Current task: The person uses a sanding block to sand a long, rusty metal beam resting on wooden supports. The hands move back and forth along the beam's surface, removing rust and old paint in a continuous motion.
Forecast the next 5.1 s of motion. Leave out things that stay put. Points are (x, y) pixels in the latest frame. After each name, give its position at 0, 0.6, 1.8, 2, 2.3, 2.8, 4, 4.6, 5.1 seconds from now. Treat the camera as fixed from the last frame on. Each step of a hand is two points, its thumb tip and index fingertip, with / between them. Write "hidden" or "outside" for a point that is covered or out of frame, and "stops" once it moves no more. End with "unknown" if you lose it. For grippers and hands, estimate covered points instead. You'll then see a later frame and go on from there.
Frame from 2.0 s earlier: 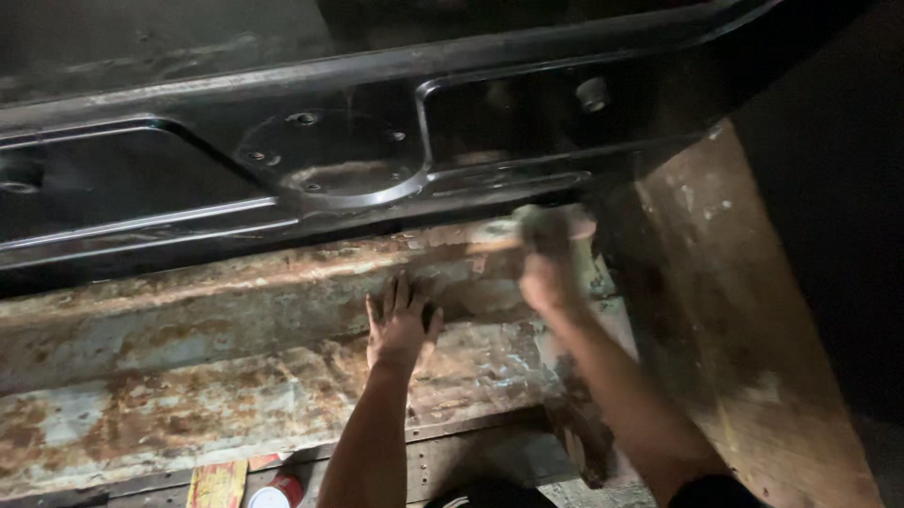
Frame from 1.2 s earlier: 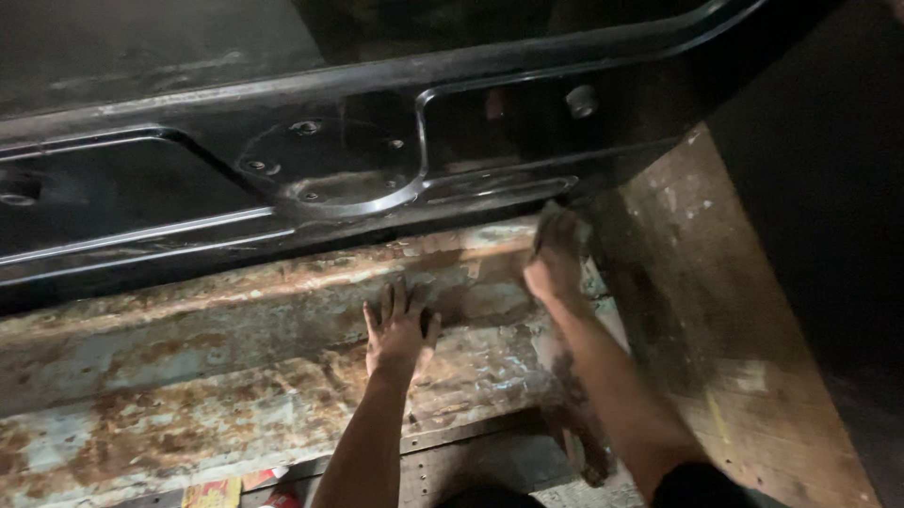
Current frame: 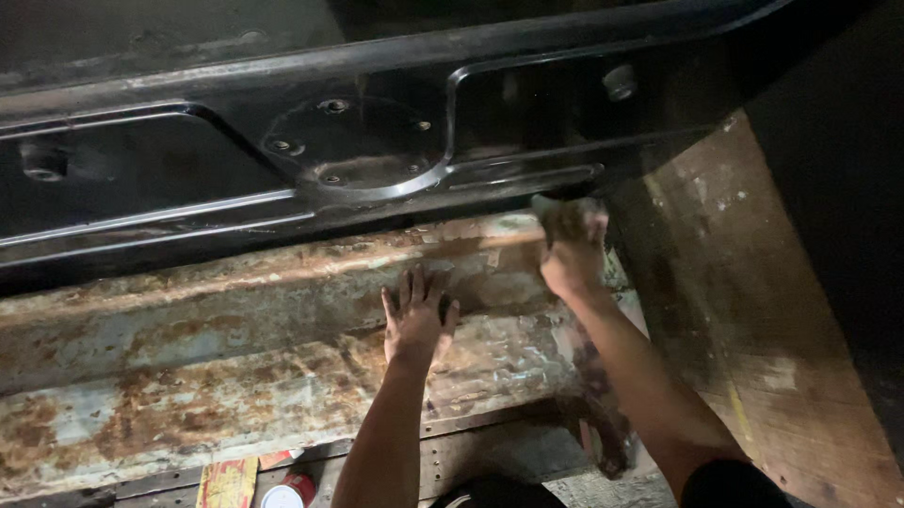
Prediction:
grey-green sanding block: (562, 219) (547, 223) (574, 213) (544, 234) (546, 235) (539, 227) (577, 209) (535, 228) (591, 219)
left hand: (457, 302)/(440, 266) (455, 302)/(440, 270) (452, 303)/(439, 270) (455, 302)/(439, 269) (453, 301)/(436, 269) (453, 299)/(436, 267) (456, 295)/(422, 252) (453, 292)/(427, 250) (453, 291)/(428, 245)
right hand: (542, 245)/(541, 213) (532, 256)/(532, 232) (547, 232)/(544, 208) (539, 255)/(531, 217) (548, 268)/(538, 230) (531, 249)/(518, 216) (559, 235)/(547, 207) (540, 241)/(543, 224) (566, 264)/(572, 231)

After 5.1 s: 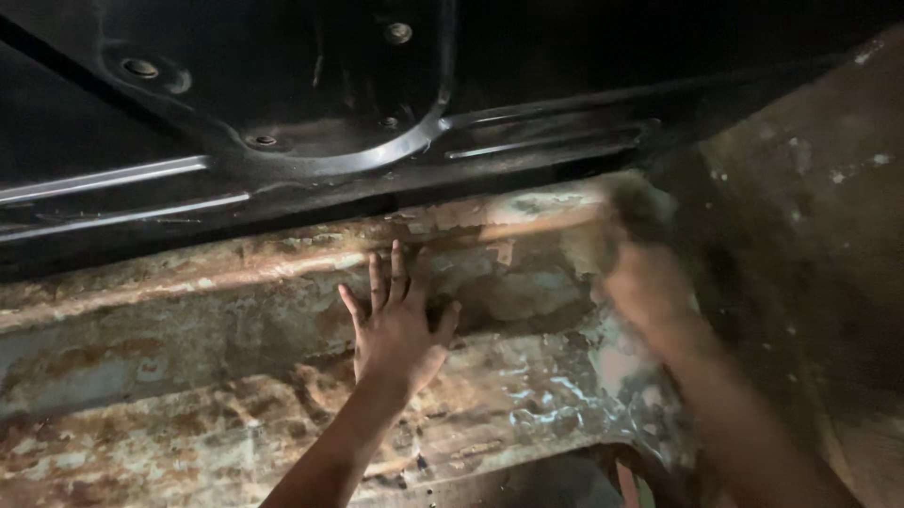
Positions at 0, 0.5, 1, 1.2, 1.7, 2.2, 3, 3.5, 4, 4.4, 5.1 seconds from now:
grey-green sanding block: (636, 206) (628, 194) (556, 224) (635, 198) (635, 191) (621, 227) (542, 282) (576, 256) (604, 242) (550, 251) (630, 236)
left hand: (459, 306)/(423, 244) (456, 308)/(425, 251) (457, 310)/(422, 251) (455, 312)/(418, 255) (444, 320)/(422, 274) (434, 322)/(404, 281) (425, 323)/(402, 278) (428, 326)/(407, 278) (427, 322)/(406, 278) (425, 324)/(405, 278) (418, 323)/(403, 277)
right hand: (602, 265)/(608, 222) (601, 233)/(587, 186) (563, 249)/(543, 206) (609, 246)/(586, 201) (588, 230)/(587, 209) (606, 266)/(607, 244) (558, 298)/(538, 284) (572, 281)/(562, 277) (592, 274)/(582, 267) (567, 278)/(553, 265) (609, 269)/(599, 244)

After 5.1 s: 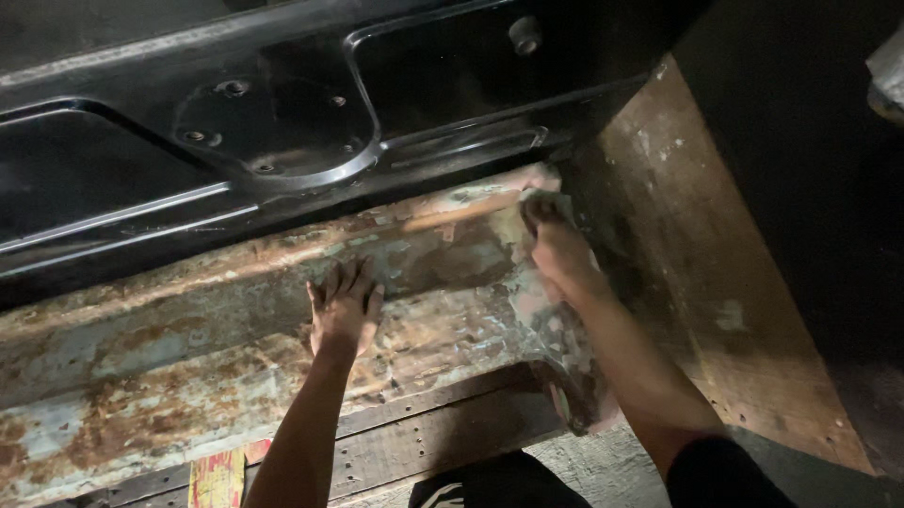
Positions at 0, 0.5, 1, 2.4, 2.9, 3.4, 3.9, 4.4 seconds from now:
grey-green sanding block: (545, 212) (529, 224) (539, 277) (523, 244) (509, 212) (487, 216) (445, 226) (412, 289)
left hand: (378, 290)/(366, 256) (378, 289)/(364, 256) (378, 288)/(365, 258) (360, 328)/(341, 296) (361, 328)/(339, 293) stops
right hand: (531, 239)/(523, 220) (531, 260)/(507, 228) (528, 311)/(506, 287) (502, 266)/(500, 255) (501, 239)/(494, 221) (475, 232)/(472, 220) (445, 245)/(442, 236) (404, 319)/(407, 291)

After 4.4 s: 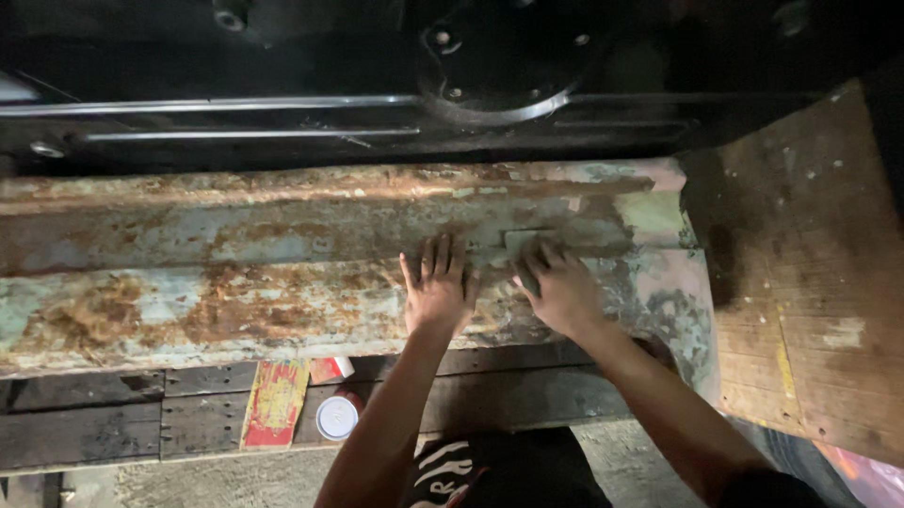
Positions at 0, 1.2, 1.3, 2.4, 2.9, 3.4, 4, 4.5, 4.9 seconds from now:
grey-green sanding block: (531, 250) (517, 264) (516, 266) (496, 295) (485, 285) (537, 304) (524, 313) (515, 302) (503, 319)
left hand: (476, 272)/(457, 234) (534, 333)/(520, 266) (531, 329)/(529, 264) (490, 332)/(514, 285) (495, 320)/(503, 285) (534, 333)/(548, 300) (518, 356)/(544, 313) (500, 338)/(531, 296) (495, 355)/(517, 314)
right hand: (518, 277)/(523, 250) (557, 326)/(578, 254) (596, 322)/(613, 263) (617, 288)/(624, 270) (646, 278)/(655, 283) (682, 284)/(680, 269) (647, 291)/(652, 266) (614, 332)/(629, 283) (623, 328)/(637, 288)

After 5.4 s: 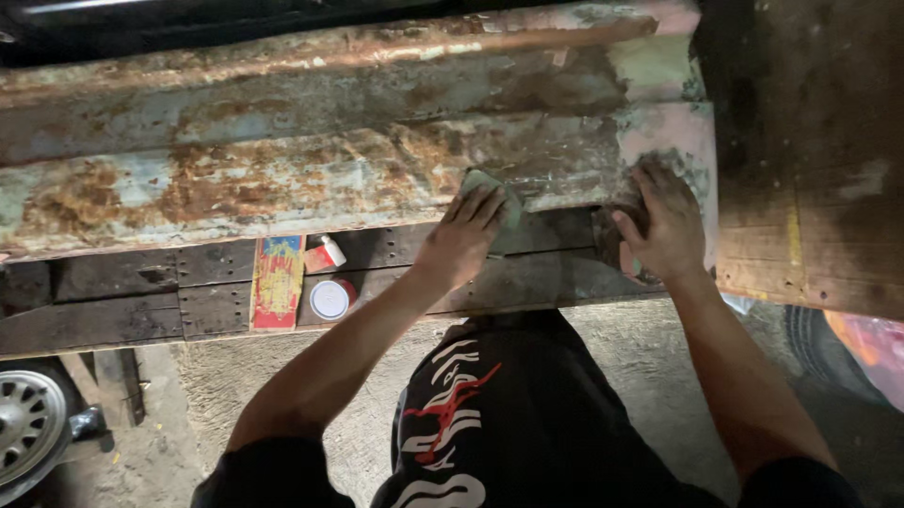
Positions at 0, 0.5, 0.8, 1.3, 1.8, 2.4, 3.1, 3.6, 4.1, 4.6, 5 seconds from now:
grey-green sanding block: (490, 200) (487, 215) (503, 205) (499, 215) (496, 205) (487, 221) (518, 193) (505, 193) (534, 185) (530, 186) (502, 189)
left hand: (478, 240)/(508, 204) (478, 250)/(505, 207) (495, 243)/(516, 202) (498, 247)/(512, 207) (493, 237)/(514, 200) (480, 255)/(504, 215) (520, 216)/(540, 182) (509, 230)/(532, 183) (533, 224)/(557, 185) (529, 224)/(554, 183) (505, 225)/(529, 185)
right hand: (616, 216)/(636, 172) (622, 216)/(642, 171) (626, 216)/(642, 175) stops

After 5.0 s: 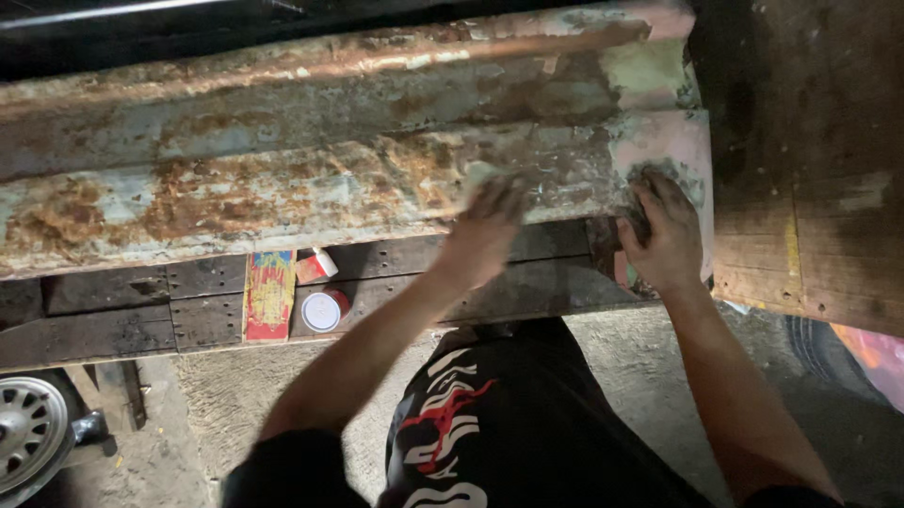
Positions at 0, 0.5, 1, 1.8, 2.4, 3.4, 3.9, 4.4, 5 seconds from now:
grey-green sanding block: (493, 195) (485, 193) (495, 189) (500, 183) (480, 215) (511, 194) (513, 198) (511, 195) (494, 219)
left hand: (497, 231)/(520, 190) (497, 233)/(512, 189) (507, 226)/(519, 186) (513, 218)/(527, 175) (497, 247)/(512, 207) (527, 228)/(542, 192) (523, 236)/(542, 197) (530, 236)/(542, 184) (514, 253)/(529, 204)

